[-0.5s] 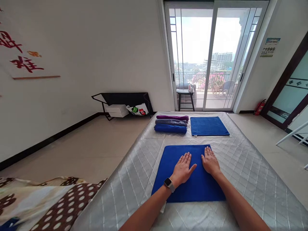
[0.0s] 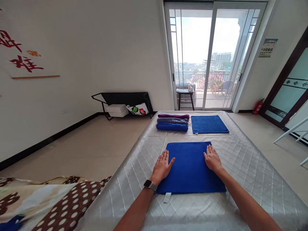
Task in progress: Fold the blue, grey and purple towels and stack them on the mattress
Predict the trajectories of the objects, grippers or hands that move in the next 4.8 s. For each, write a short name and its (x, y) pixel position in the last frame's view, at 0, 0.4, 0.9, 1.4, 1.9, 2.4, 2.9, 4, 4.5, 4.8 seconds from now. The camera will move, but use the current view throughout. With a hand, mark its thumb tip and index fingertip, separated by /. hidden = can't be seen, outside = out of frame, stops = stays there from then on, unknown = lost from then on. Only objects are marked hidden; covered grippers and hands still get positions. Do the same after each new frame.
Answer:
folded blue towel: (189, 166) (189, 166) (189, 166) (189, 166) (190, 166) (192, 161) (205, 172) (209, 123) stops
left hand: (174, 159)/(169, 151) (180, 160)/(176, 149) (192, 172)/(190, 160) (162, 192)/(165, 187) (163, 191)/(164, 194) (157, 184)/(165, 181) (155, 173)/(163, 177) (197, 133)/(195, 134) (195, 135)/(196, 135) (191, 139)/(193, 140)
right hand: (205, 153)/(208, 147) (206, 164)/(208, 155) (206, 164)/(207, 155) (214, 179)/(210, 181) (223, 187)/(221, 192) (233, 170)/(224, 166) (260, 169)/(251, 155) (228, 132)/(225, 131) (229, 134)/(226, 133) (228, 132)/(226, 134)

